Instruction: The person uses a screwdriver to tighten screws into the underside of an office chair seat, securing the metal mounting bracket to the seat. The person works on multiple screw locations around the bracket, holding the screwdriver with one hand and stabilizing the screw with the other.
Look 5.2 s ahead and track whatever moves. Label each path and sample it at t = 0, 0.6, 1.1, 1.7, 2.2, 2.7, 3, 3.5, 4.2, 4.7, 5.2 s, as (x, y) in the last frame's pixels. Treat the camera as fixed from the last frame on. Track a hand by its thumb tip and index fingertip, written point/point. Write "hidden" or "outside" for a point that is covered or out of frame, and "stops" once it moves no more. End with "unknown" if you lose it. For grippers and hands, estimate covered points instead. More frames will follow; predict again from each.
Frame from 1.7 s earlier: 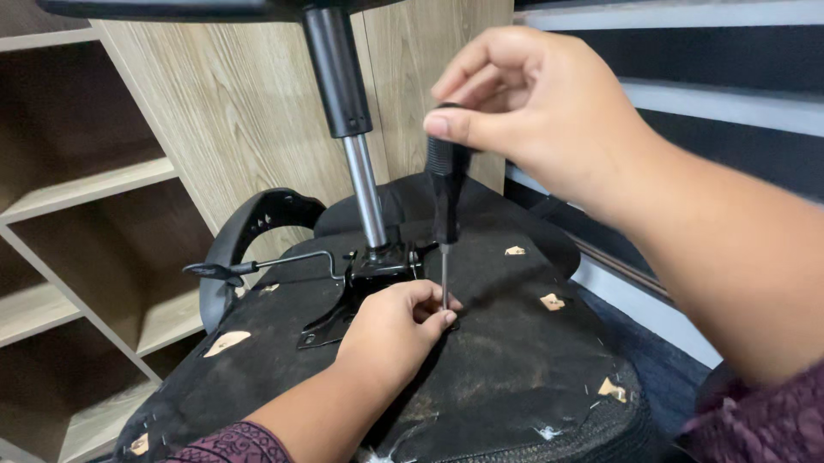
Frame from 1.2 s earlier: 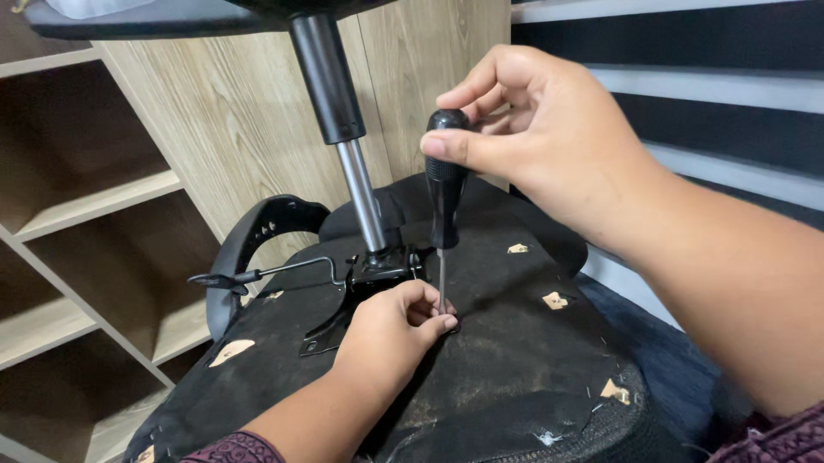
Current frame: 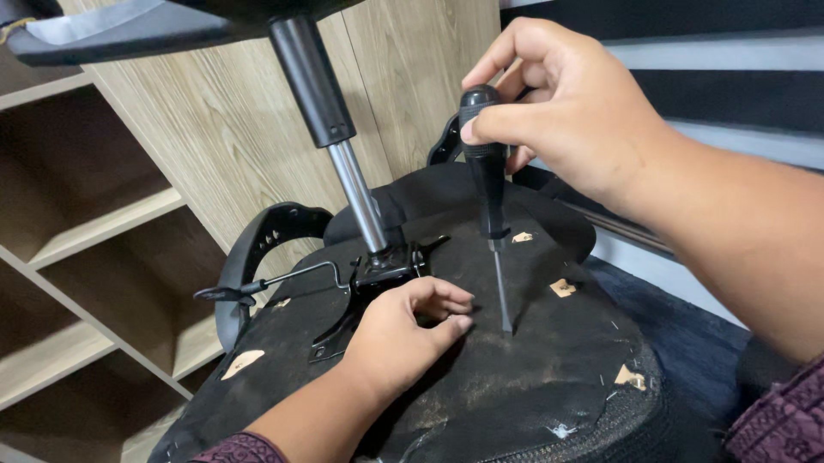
black-handled screwdriver: (491, 203) (475, 209) (475, 208) (472, 210) (470, 211) (468, 212) (468, 212) (470, 211) (467, 210) (434, 204) (432, 205)
left hand: (466, 322)/(465, 305) (465, 323)/(451, 307) (464, 318)/(447, 304) (465, 317)/(446, 308) (464, 320)/(447, 310) (462, 321)/(446, 308) (458, 316)/(450, 301) (462, 321)/(447, 301) (453, 322)/(455, 305) (453, 318)/(449, 305) (454, 317)/(450, 311)
right hand: (474, 130)/(473, 89) (443, 146)/(445, 107) (442, 139)/(440, 99) (434, 142)/(433, 105) (433, 144)/(429, 108) (430, 145)/(428, 108) (429, 146)/(427, 110) (433, 144)/(428, 105) (426, 154)/(422, 104) (408, 162)/(407, 110) (407, 160)/(404, 108)

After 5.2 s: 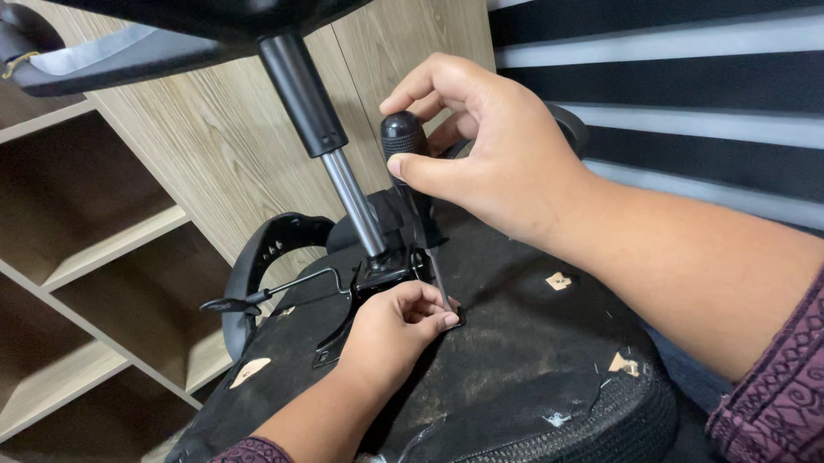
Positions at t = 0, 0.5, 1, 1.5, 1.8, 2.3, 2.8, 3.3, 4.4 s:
right hand: (396, 169)/(391, 119) (387, 159)/(361, 125) (401, 132)/(400, 122) (394, 131)/(381, 122) (390, 139)/(427, 141) (408, 171)/(400, 116) (396, 169)/(380, 112) (384, 162)/(373, 122) (384, 132)/(373, 120)

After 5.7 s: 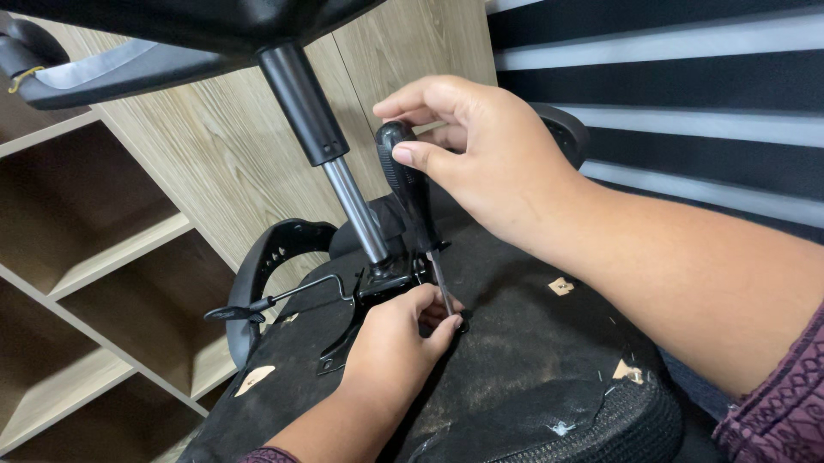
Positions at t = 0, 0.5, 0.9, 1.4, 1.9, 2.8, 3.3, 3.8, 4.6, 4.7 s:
black-handled screwdriver: (420, 217) (411, 221) (407, 223) (414, 230) (415, 226) (361, 346) (383, 238) (405, 234) stops
left hand: (458, 322)/(454, 311) (458, 324)/(452, 314) (460, 322)/(454, 315) (461, 326)/(454, 315) (460, 326)/(454, 316) (462, 330)/(464, 326) (453, 317)/(446, 315) stops
right hand: (396, 154)/(377, 114) (394, 170)/(367, 128) (380, 161)/(353, 124) (362, 185)/(376, 161) (366, 168)/(380, 153) (396, 203)/(360, 131) (385, 238)/(303, 154) (378, 214)/(336, 144) (383, 209)/(335, 146) (382, 208)/(335, 142)

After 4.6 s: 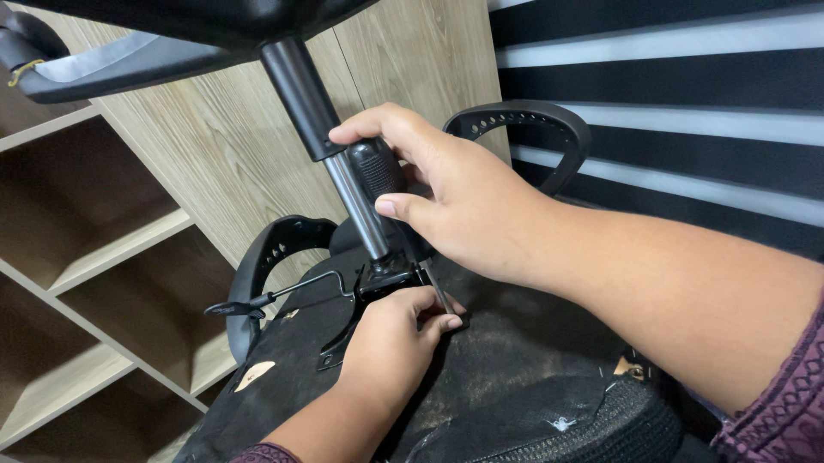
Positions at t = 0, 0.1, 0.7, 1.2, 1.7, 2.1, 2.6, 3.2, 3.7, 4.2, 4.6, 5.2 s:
black-handled screwdriver: (406, 228) (406, 227) (404, 229) (411, 226) (413, 225) (418, 224) (412, 222) (428, 208) (429, 212) (426, 214) (421, 218) (409, 226)
right hand: (384, 205)/(337, 141) (384, 204)/(337, 138) (354, 154)/(349, 152) (366, 148)/(364, 144) (361, 164)/(374, 160) (364, 179)/(388, 154) (392, 207)/(369, 137) (406, 177)/(395, 103) (410, 184)/(397, 116) (406, 191)/(390, 119) (396, 202)/(378, 125) (366, 157)/(370, 141)

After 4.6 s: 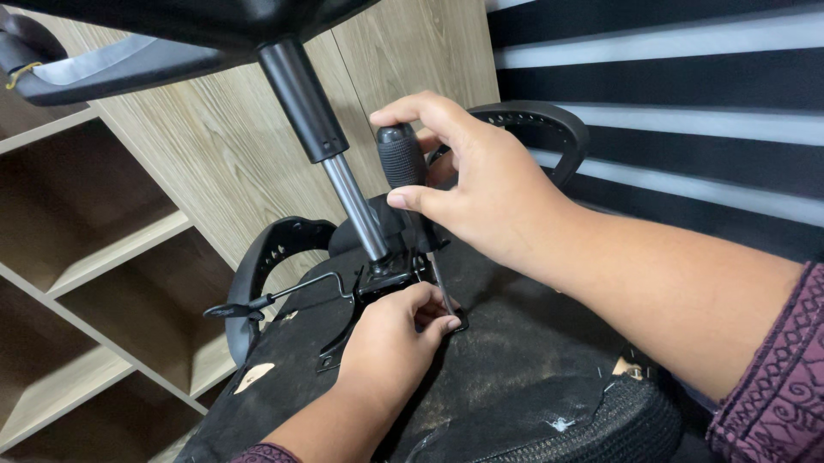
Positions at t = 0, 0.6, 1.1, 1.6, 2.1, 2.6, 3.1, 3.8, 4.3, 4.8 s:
black-handled screwdriver: (421, 219) (410, 227) (408, 229) (417, 225) (435, 218) (418, 221) (423, 226) (411, 228) (409, 236) (417, 229)
right hand: (397, 203)/(379, 126) (366, 158)/(371, 142) (372, 162)/(361, 147) (372, 165)/(395, 143) (393, 167)/(425, 136) (390, 153)/(375, 134) (357, 178)/(389, 144) (387, 159)/(359, 137) (360, 182)/(361, 153) (380, 155)/(374, 141)

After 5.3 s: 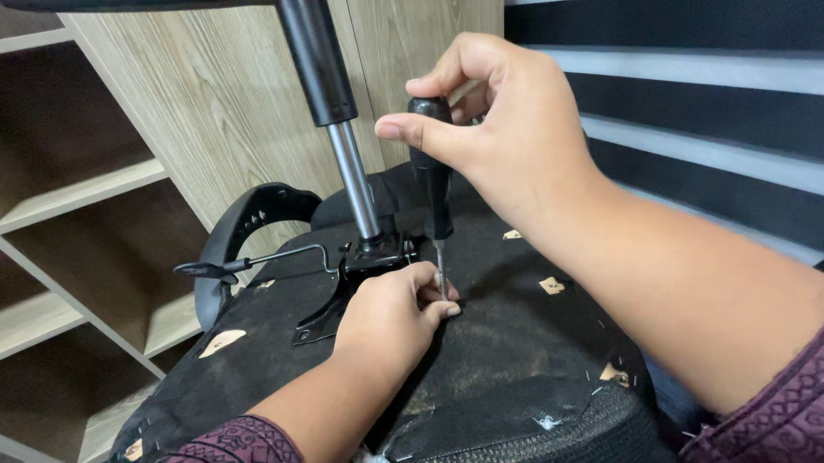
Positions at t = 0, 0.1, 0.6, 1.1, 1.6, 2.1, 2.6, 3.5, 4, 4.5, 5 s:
black-handled screwdriver: (436, 201) (432, 196) (426, 200) (436, 200) (427, 201) (432, 195) (428, 195) (430, 199) (431, 200) (439, 191) (490, 196)
left hand: (457, 308)/(448, 300) (455, 306)/(446, 300) (459, 290)/(444, 289) (453, 292)/(449, 282) (453, 291)/(447, 285) (454, 300)/(447, 285) (456, 307)/(448, 298) (454, 308)/(451, 298) (455, 308)/(450, 301) (458, 314)/(457, 281) (420, 391)/(429, 325)
right hand: (394, 134)/(426, 110) (397, 113)/(405, 92) (398, 130)/(397, 102) (397, 131)/(434, 104) (402, 125)/(394, 100) (398, 138)/(409, 92) (418, 129)/(393, 94) (397, 137)/(411, 100) (392, 144)/(423, 104) (414, 191)/(429, 76) (480, 162)/(508, 117)

